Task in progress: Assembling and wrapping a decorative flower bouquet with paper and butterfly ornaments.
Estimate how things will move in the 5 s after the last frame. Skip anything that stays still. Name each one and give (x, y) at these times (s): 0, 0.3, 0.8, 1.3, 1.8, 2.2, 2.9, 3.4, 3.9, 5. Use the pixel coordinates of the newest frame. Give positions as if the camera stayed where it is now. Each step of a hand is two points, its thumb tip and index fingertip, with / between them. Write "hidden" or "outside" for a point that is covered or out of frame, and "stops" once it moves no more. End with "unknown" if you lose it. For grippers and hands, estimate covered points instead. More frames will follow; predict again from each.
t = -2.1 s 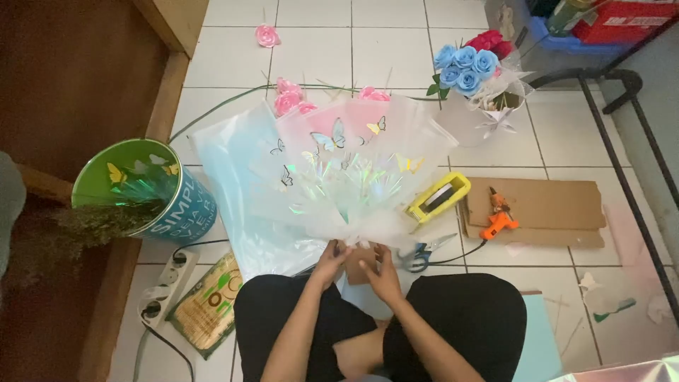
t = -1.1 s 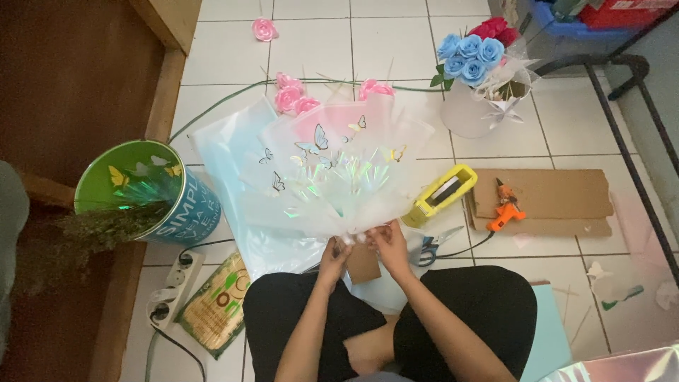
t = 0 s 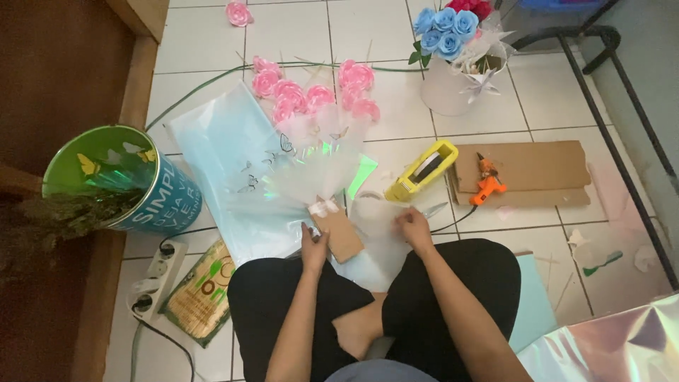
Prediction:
translucent white wrapping sheet: (380, 236) (386, 244) (353, 246) (363, 244) (379, 255) (372, 258) (349, 254) (356, 249) (363, 257) (361, 246)
left hand: (327, 229)/(304, 224) (350, 241)/(337, 223) (319, 234)/(313, 222) (319, 241)/(320, 226) (328, 247)/(325, 238) (328, 244)/(334, 243) (329, 238)/(340, 234) (335, 239)/(348, 237) (343, 239)/(351, 237) (357, 246)/(352, 241)
right hand: (397, 220)/(396, 219) (396, 217)/(394, 217) (378, 238)/(378, 250) (395, 220)/(397, 219) (420, 225)/(425, 220) (432, 226)/(434, 213) (355, 270)/(345, 250) (360, 264)/(361, 261) (362, 255)/(379, 247) (365, 259)/(363, 257)

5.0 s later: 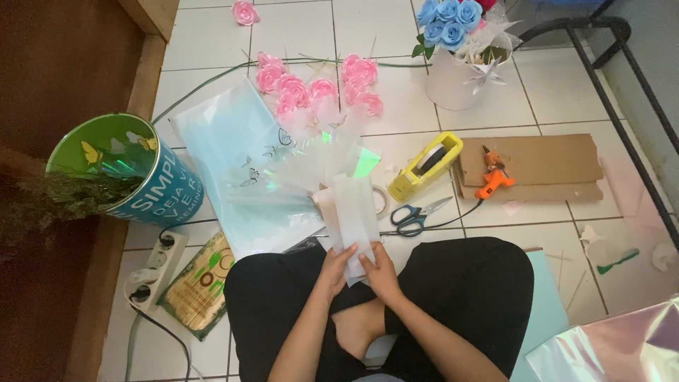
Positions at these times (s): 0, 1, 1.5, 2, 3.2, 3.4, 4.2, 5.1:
right hand: (363, 253)/(361, 251) (363, 252)/(358, 246) (363, 252)/(356, 247) (365, 249)/(364, 250) (369, 244)/(371, 239) (368, 244)/(369, 238) (370, 238)/(369, 229) (368, 241)/(369, 231)

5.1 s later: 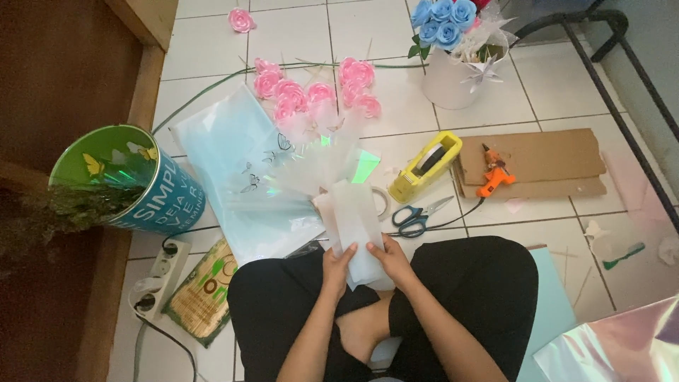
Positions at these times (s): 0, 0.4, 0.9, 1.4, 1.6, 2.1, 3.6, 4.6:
left hand: (355, 245)/(352, 242) (356, 244)/(353, 244) (358, 245)/(353, 244) (341, 237)/(351, 240) (344, 234)/(354, 246) (350, 245)/(343, 234) (358, 247)/(356, 245) (350, 238)/(350, 240)
right hand: (368, 243)/(369, 232) (378, 232)/(375, 229) (371, 237)/(374, 230) (371, 240)/(370, 233) (372, 240)/(373, 230) (375, 236)/(379, 228) (373, 241)/(373, 231) (369, 247)/(366, 242)

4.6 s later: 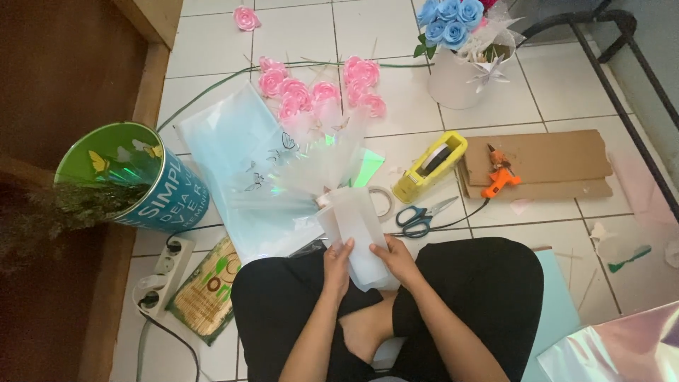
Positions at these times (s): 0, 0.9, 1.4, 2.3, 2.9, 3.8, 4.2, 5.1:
translucent white wrapping sheet: (355, 236) (351, 219) (347, 219) (350, 218) (348, 224) (353, 227) (353, 229) (360, 214)
right hand: (371, 246)/(369, 241) (416, 172)/(419, 176) (424, 173)/(422, 174) (406, 180)/(411, 185) (410, 183)/(415, 188) (372, 238)/(370, 229) (369, 239)/(375, 226) (416, 178)/(422, 179)

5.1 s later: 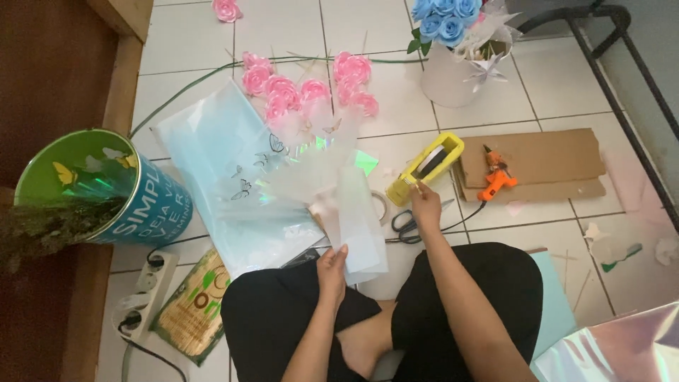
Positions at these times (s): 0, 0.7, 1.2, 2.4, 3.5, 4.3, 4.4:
left hand: (344, 246)/(348, 246) (348, 245)/(350, 243) (346, 247)/(349, 245) (354, 252)/(358, 259) (338, 247)/(340, 246) (324, 241)/(337, 241) (332, 246)/(336, 249)
right hand: (413, 184)/(419, 184) (410, 190)/(412, 194) (399, 210)/(401, 211) (357, 243)/(383, 226) (365, 248)/(365, 241) (371, 239)/(373, 236) (372, 239)/(373, 234)

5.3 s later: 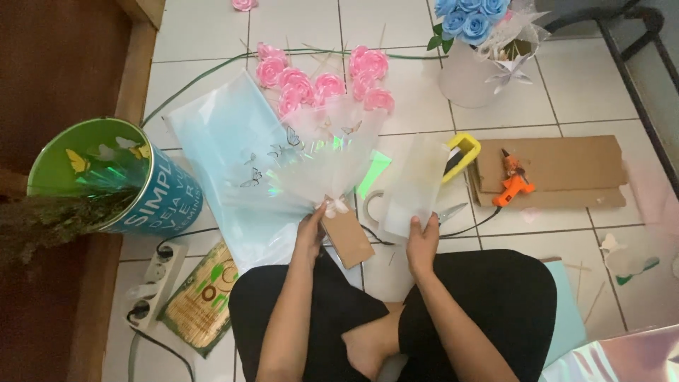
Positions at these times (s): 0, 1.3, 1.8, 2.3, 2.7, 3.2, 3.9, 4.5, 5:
white paper bouquet with butterflies and cardboard base: (316, 175) (330, 202) (332, 195) (335, 196) (336, 199) stops
translucent white wrapping sheet: (414, 189) (367, 186) (372, 179) (376, 183) stops
left hand: (326, 201)/(317, 211) (343, 214)/(331, 232) (340, 227)/(350, 226) (340, 228)/(343, 231) (342, 223)/(339, 231) stops
right hand: (418, 218)/(422, 208) (368, 209)/(381, 204) (369, 199)/(384, 193) (373, 205)/(385, 205) (372, 210)/(382, 209) (373, 213)/(386, 212) (370, 218)/(378, 226) (366, 223)/(371, 226) (365, 222)/(366, 226)

